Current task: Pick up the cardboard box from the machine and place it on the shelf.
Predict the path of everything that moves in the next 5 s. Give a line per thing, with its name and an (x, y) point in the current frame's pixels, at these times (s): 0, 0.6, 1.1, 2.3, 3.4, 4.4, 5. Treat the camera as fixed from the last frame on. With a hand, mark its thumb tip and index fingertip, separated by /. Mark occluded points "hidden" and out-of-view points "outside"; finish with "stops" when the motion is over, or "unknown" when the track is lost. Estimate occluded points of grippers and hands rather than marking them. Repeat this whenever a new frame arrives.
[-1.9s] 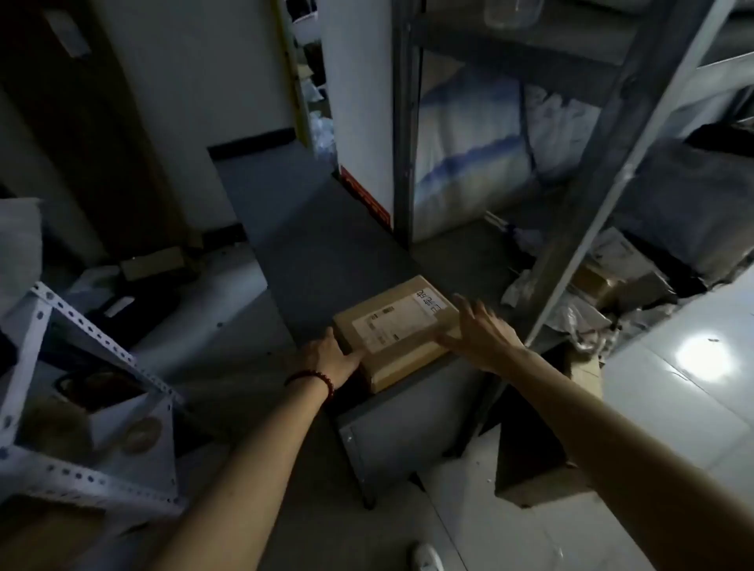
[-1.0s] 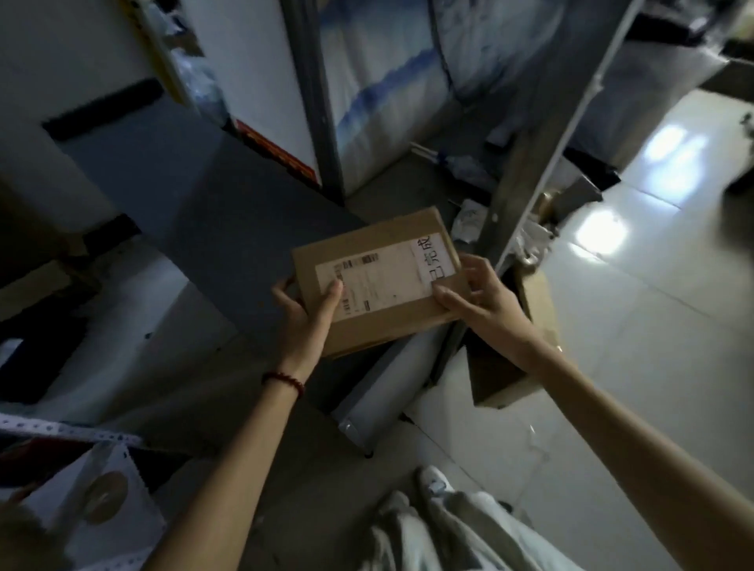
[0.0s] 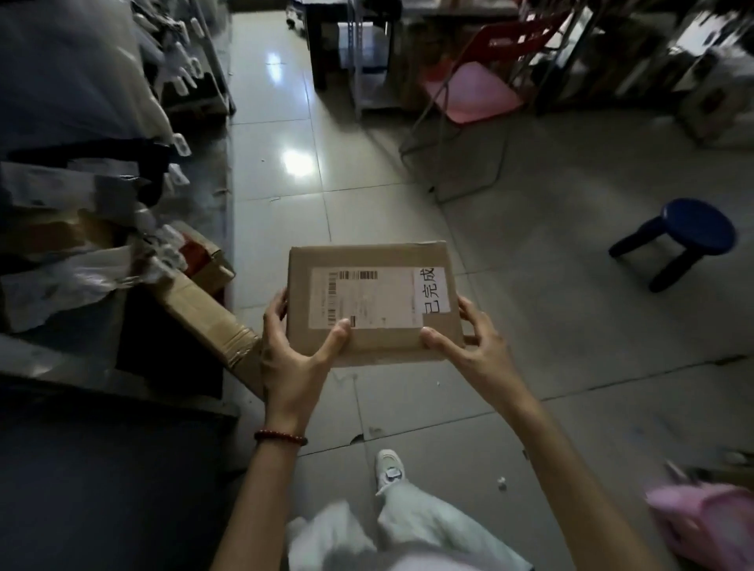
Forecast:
large cardboard box with white label: (373, 301) (347, 141) (318, 35) outside outside outside outside
left hand: (352, 321)/(291, 284) (331, 138)/(284, 118) (297, 26)/(268, 8) outside outside outside outside
right hand: (418, 331)/(449, 288) (379, 131)/(398, 134) (346, 27)/(359, 19) outside outside outside outside

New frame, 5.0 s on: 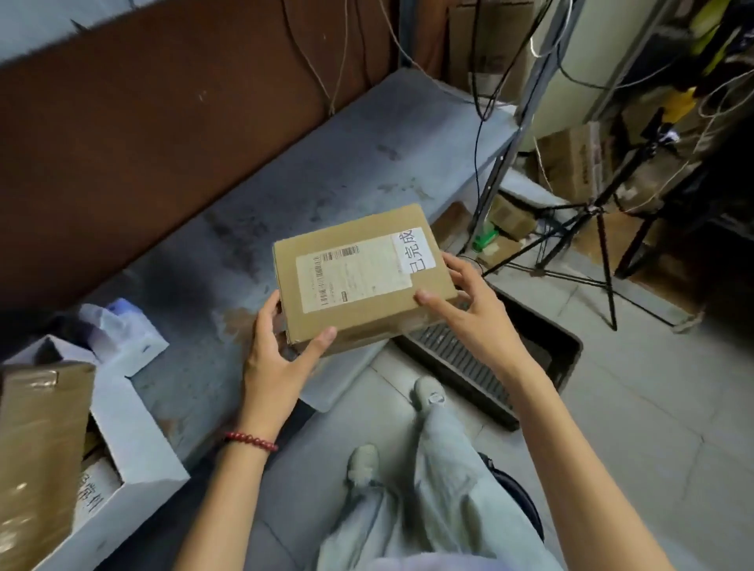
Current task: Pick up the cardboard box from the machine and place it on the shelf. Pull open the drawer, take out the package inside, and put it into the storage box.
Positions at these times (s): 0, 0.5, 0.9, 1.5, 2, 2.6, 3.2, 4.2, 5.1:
large cardboard box with white label: (365, 278) (299, 256) (299, 274) (298, 271) (298, 272) (301, 281) stops
translucent ribbed plastic drawer door: (344, 374) (344, 374) (344, 374) (344, 374) (344, 374) (344, 374) (344, 374) (351, 339) (368, 356)
left hand: (334, 332)/(287, 287) (309, 292)/(255, 280) (294, 313)/(278, 303) (289, 305)/(270, 293) (293, 308)/(258, 292) (348, 360)/(332, 351) (377, 386)/(365, 380) (353, 397)/(328, 413) (366, 407)/(328, 420)
right hand: (419, 290)/(435, 251) (351, 241)/(352, 217) (341, 262)/(338, 249) (333, 258)/(327, 246) (331, 270)/(324, 247) (369, 346)/(363, 322) (417, 348)/(413, 331) (383, 344)/(408, 314) (415, 346)/(424, 318)

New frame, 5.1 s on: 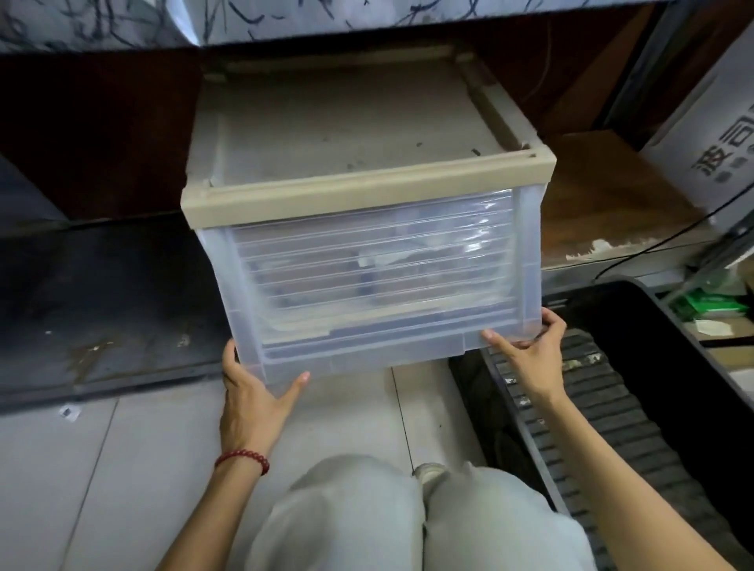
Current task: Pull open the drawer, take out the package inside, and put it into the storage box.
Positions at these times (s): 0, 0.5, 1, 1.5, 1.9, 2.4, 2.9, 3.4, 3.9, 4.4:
translucent ribbed plastic drawer door: (377, 286) (396, 301) (383, 238) (379, 211) (386, 211) stops
flat cardboard package with red tape: hidden hidden hidden (315, 240) (315, 240) (315, 240) (316, 240) (318, 238) (335, 247) (346, 265)
left hand: (310, 375)/(233, 340) (285, 407)/(194, 340) (277, 286)/(189, 248) (276, 219)/(192, 177) (278, 240)/(210, 204) (336, 318)/(297, 271) (308, 279)/(234, 233) (301, 261)/(227, 232) (309, 263)/(246, 243) (293, 272)/(258, 287)
right hand: (479, 330)/(532, 304) (548, 351)/(594, 302) (521, 239)/(570, 199) (497, 195)/(543, 176) (479, 228)/(531, 211) (378, 271)/(417, 250) (349, 275)/(384, 224) (354, 266)/(381, 223) (371, 261)/(401, 236) (404, 244)/(412, 261)

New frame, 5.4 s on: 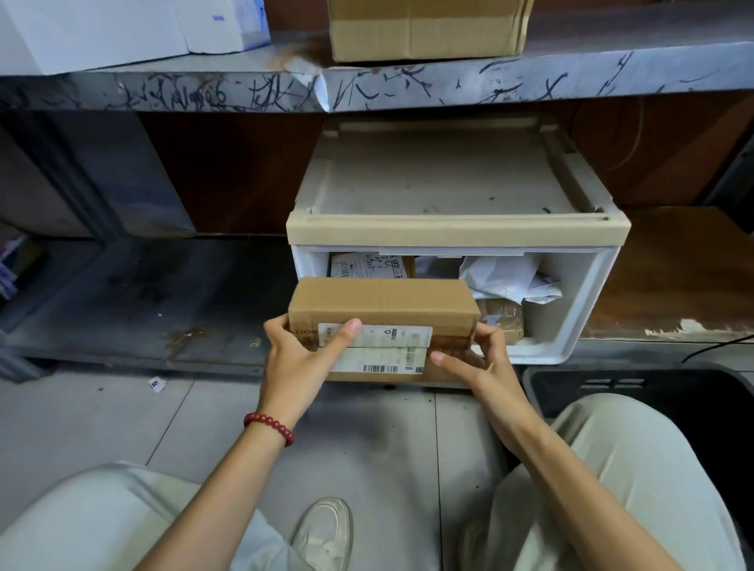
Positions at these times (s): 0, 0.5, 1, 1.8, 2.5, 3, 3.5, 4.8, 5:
flat cardboard package with red tape: (383, 330) (382, 315) (389, 328) (569, 280) (699, 488) (664, 497) (661, 450) (655, 434) (655, 434)
left hand: (354, 320)/(302, 313) (313, 300)/(293, 299) (319, 307)/(313, 311) (514, 286)/(467, 248) (653, 470)/(624, 409) (612, 501)/(597, 454) (618, 493)/(598, 443) (377, 297)/(367, 281) (342, 317)/(336, 290)
right hand: (433, 358)/(457, 325) (423, 366)/(459, 298) (455, 327)/(453, 353) (648, 306)/(663, 290) (745, 555)/outside (689, 534)/(713, 556) (642, 477)/(692, 489) (491, 312)/(500, 277) (445, 321)/(452, 289)

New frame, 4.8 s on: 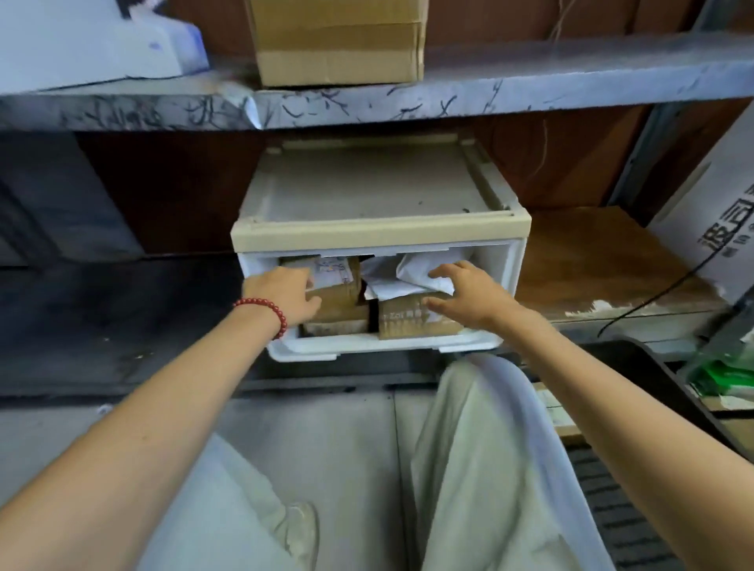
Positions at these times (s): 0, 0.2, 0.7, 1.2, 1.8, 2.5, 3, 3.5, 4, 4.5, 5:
small tape-wrapped package with scribbled label: (324, 278) (324, 278) (324, 278) (316, 279) (318, 305) (299, 322) (319, 306) (316, 319) (326, 349) (330, 322) (452, 282)
left hand: (320, 295)/(311, 283) (289, 316)/(283, 293) (319, 324)/(306, 285) (328, 310)/(278, 283) (317, 332)/(290, 314) (273, 322)/(270, 316) (301, 324)/(285, 287) (311, 343)/(284, 296) (310, 335)/(294, 333) (313, 348)/(297, 332) (428, 331)/(402, 304)
right hand: (422, 300)/(429, 270) (383, 312)/(389, 284) (344, 307)/(356, 276) (334, 306)/(363, 264) (343, 333)/(362, 308) (339, 337)/(348, 304) (362, 336)/(371, 308) (357, 328)/(375, 296) (366, 308)/(366, 315) (372, 317)/(368, 319) (482, 285)/(488, 275)

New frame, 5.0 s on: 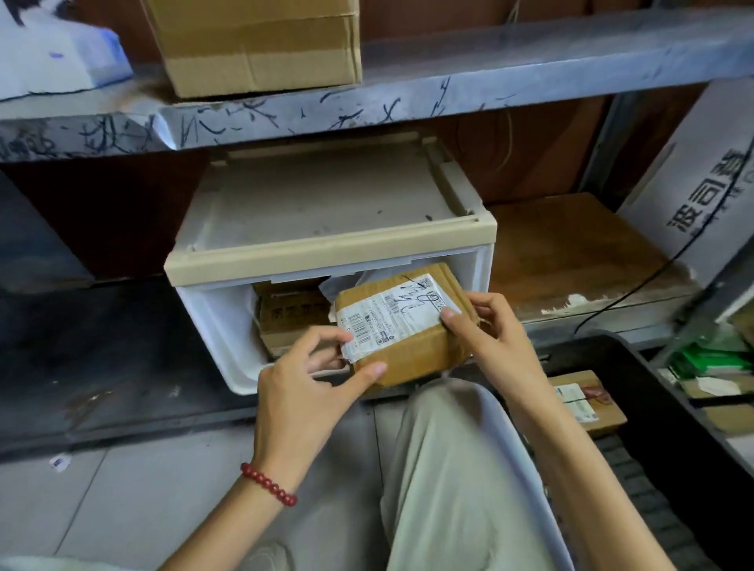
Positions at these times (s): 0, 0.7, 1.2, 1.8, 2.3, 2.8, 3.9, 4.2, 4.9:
small tape-wrapped package with scribbled label: (403, 324) (561, 375) (522, 414) (521, 449) (502, 452) (494, 431) (498, 444) hidden hidden
left hand: (387, 372)/(358, 341) (544, 411)/(507, 333) (495, 432)/(513, 371) (501, 381)/(500, 357) (503, 380)/(501, 358) (501, 376)/(500, 357) (362, 325)/(355, 308) (268, 329)/(261, 311) (305, 325)/(298, 299)
right hand: (447, 308)/(454, 294) (587, 388)/(601, 372) (534, 439)/(563, 431) (531, 483)/(536, 477) (497, 478)/(537, 480) (479, 450)/(491, 458) (410, 327)/(431, 304) (345, 325)/(362, 298) (392, 290)/(431, 291)

